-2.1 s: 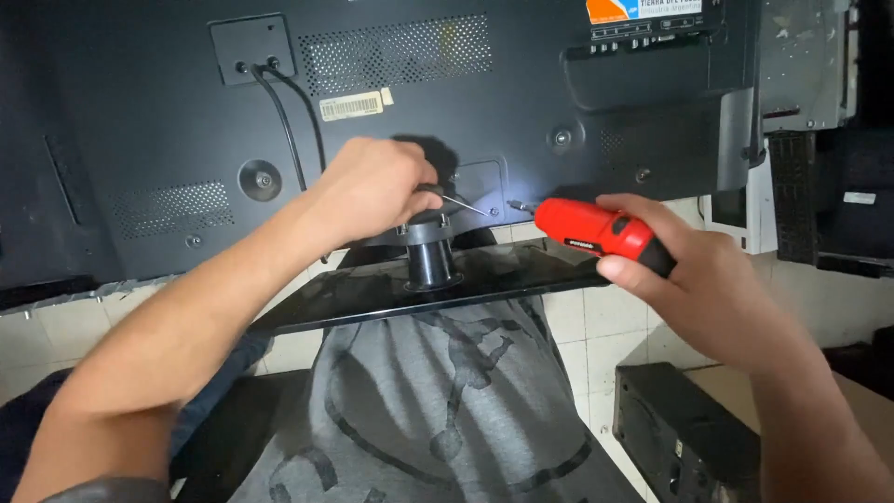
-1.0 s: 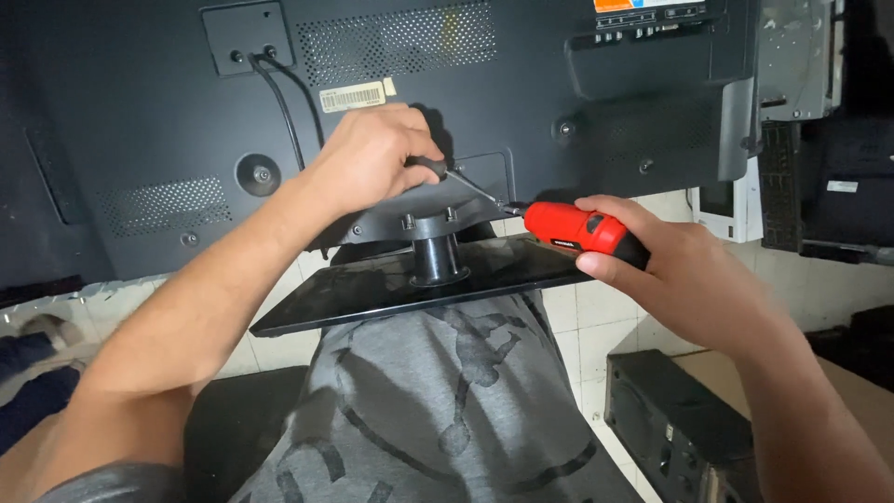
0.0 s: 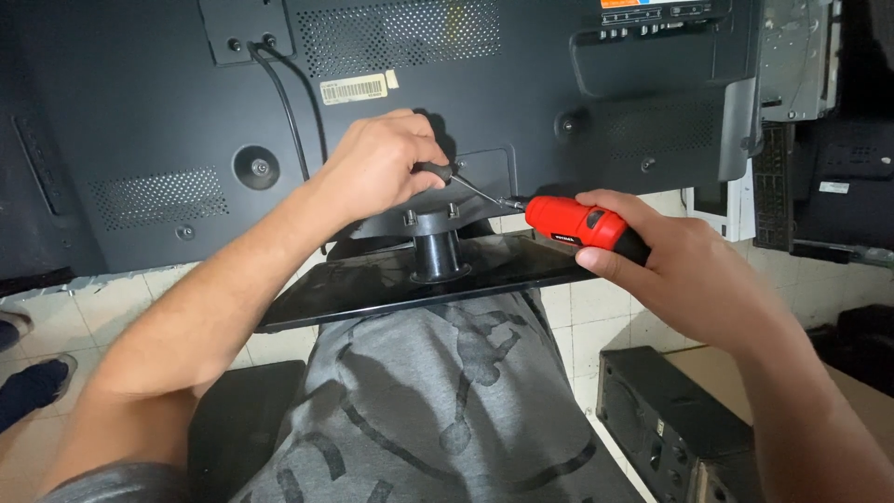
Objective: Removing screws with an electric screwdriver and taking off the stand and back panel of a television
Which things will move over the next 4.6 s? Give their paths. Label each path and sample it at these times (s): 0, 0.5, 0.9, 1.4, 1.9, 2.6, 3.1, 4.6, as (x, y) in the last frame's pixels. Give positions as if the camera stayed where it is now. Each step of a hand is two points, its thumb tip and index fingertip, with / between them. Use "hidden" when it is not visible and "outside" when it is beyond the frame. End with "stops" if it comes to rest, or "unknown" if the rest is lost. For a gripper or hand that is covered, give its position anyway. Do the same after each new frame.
red electric screwdriver: (577, 225) (543, 230) (554, 216) (556, 216) (559, 220) (558, 217) (558, 215) (564, 209)
black-handled manual screwdriver: (451, 176) (449, 181) (452, 178) (451, 172) (455, 172) (462, 176) (460, 175) (485, 190)
left hand: (444, 188)/(442, 163) (438, 190)/(434, 171) (454, 186)/(435, 166) (454, 183)/(437, 163) (455, 182)/(444, 165) (464, 183)/(451, 169) (460, 182)/(441, 162) (466, 165)/(458, 171)
right hand: (586, 251)/(582, 205) (540, 277)/(539, 217) (543, 246)/(564, 205) (550, 245)/(564, 200) (558, 252)/(568, 209) (557, 250)/(570, 198) (556, 248)/(568, 203) (566, 232)/(574, 191)

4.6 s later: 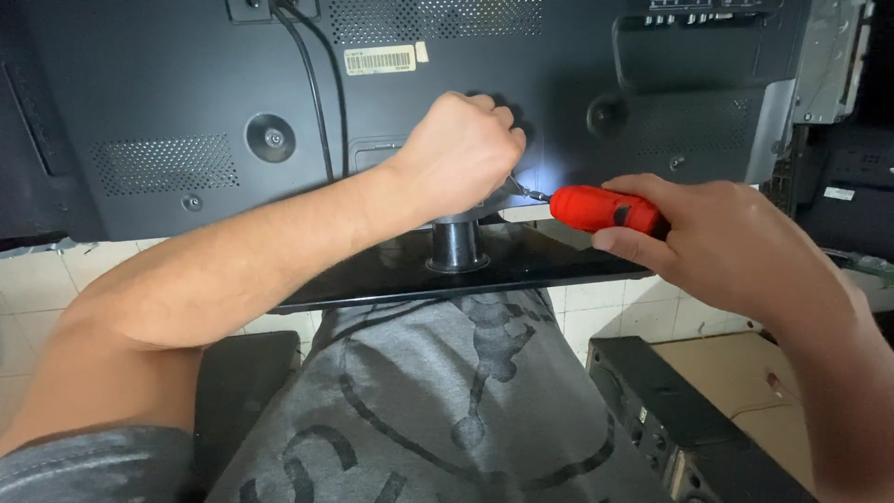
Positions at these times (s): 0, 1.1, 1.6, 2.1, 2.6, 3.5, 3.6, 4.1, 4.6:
black-handled manual screwdriver: (513, 182) (513, 179) (510, 173) (490, 164) (505, 173) (502, 178) (501, 178) (502, 177) (508, 181)
left hand: (494, 154)/(487, 160) (495, 146)/(496, 154) (502, 153)/(489, 138) (502, 173)/(469, 142) (507, 177)/(479, 144) (493, 172)/(467, 146) (492, 173)/(464, 147) (495, 172)/(470, 147) (502, 179)/(481, 149)

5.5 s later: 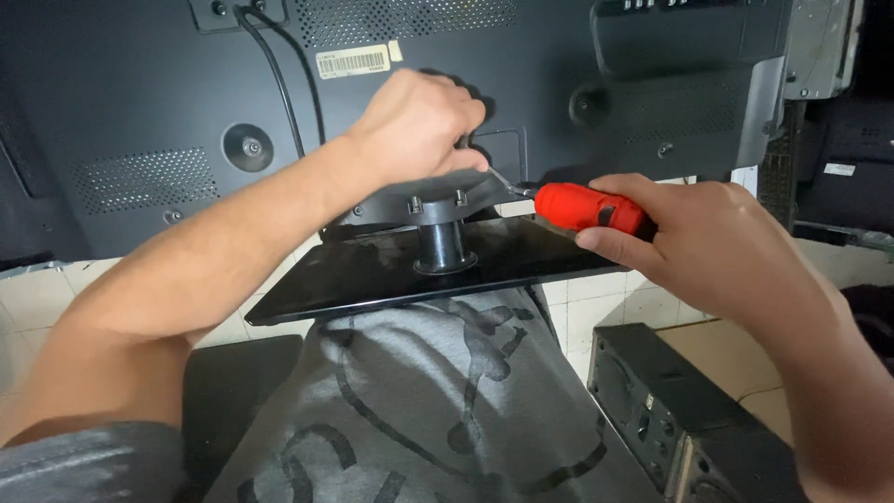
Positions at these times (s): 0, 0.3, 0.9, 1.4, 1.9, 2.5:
black-handled manual screwdriver: (486, 165) (493, 165) (501, 165) (500, 149) (494, 151) (485, 164)
left hand: (486, 172)/(451, 134) (491, 167)/(457, 131) (498, 166)/(471, 119) (527, 122)/(484, 107) (500, 100)/(474, 115) (481, 123)/(458, 140)
right hand: (588, 236)/(595, 194) (587, 234)/(595, 192) (592, 235)/(598, 188) (602, 230)/(600, 185) (610, 225)/(609, 179) (591, 245)/(593, 191)

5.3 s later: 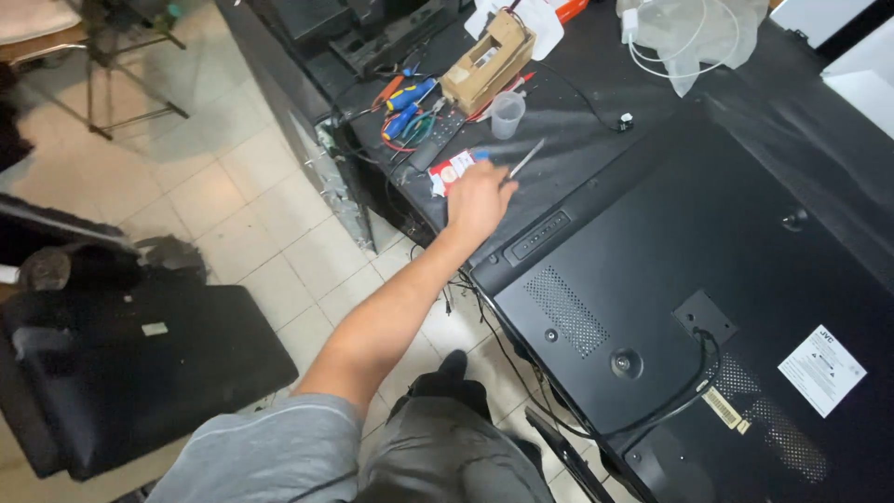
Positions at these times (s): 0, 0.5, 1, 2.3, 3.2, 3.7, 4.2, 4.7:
black-handled manual screwdriver: (514, 170) (503, 191) stops
blue-handled pliers: (444, 147) (439, 104) (417, 82) outside outside outside outside outside
left hand: (511, 189)/(503, 178) (438, 117)/(418, 107) (405, 73)/(385, 85) outside/(702, 495) outside/(695, 499) outside/(692, 500) outside outside/(722, 497)

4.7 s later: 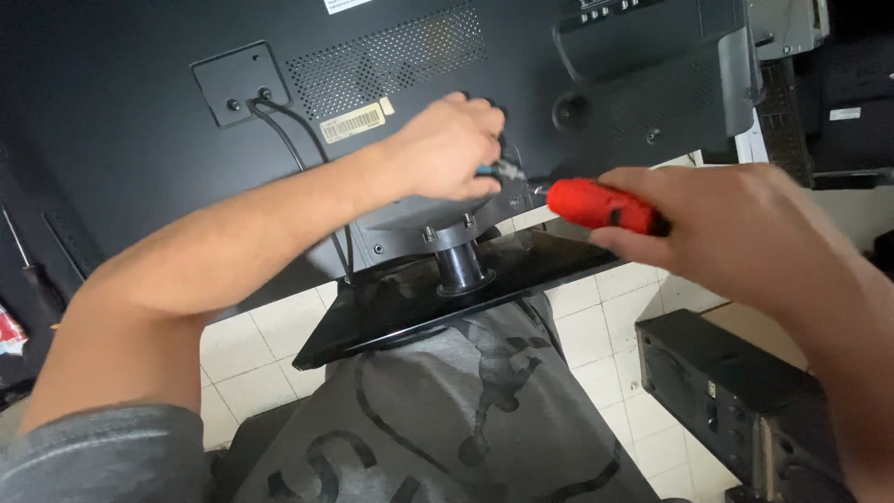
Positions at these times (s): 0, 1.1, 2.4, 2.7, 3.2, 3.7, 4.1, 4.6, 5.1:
red electric screwdriver: (596, 205) (820, 198) outside outside outside stops
blue-handled pliers: (496, 169) (291, 99) (35, 264) (18, 316) (31, 300) stops
black TV stand: (462, 274) (462, 274) (462, 274) (462, 274) (462, 274) (473, 275) (482, 279) (492, 370) outside
left hand: (496, 191)/(477, 166) (337, 121)/(323, 118) (38, 278)/(17, 276) outside (297, 365)/(308, 310) (326, 381)/(347, 331) (317, 388)/(350, 340) outside/(271, 443) (8, 108)/(30, 95)
right hand: (606, 241)/(611, 200) (879, 243)/(836, 191) outside (26, 287)/outside (600, 224)/(625, 192) (687, 232)/(609, 229) (695, 221)/(622, 230) (882, 349)/(744, 296) unknown

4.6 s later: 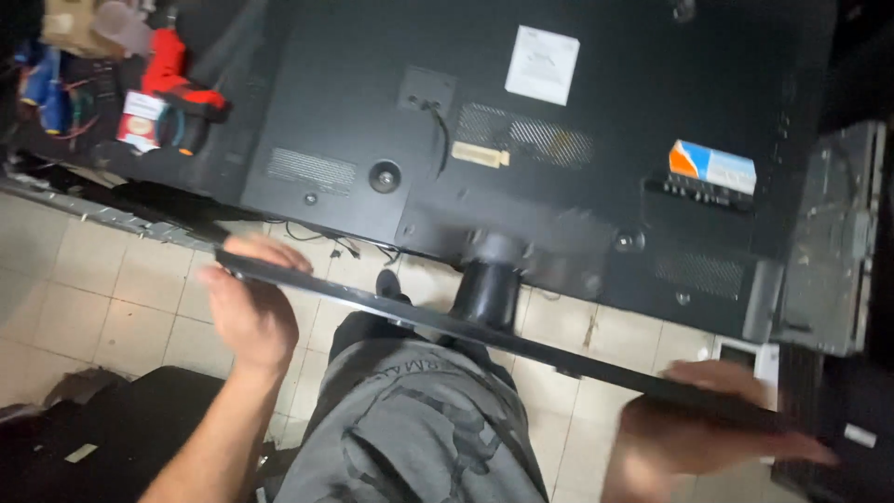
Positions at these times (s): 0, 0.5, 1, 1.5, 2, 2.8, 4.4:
red electric screwdriver: (170, 73) (170, 73) (170, 73) (170, 73) (170, 73) (170, 73) (162, 38)
black TV stand: (485, 307) outside outside outside outside hidden hidden
left hand: (205, 268)/(285, 268) outside outside outside outside (229, 184)/(217, 195) (201, 70)/(169, 84)
right hand: (808, 466)/(705, 402) outside outside outside outside (760, 291)/(764, 306) (298, 302)/(300, 308)

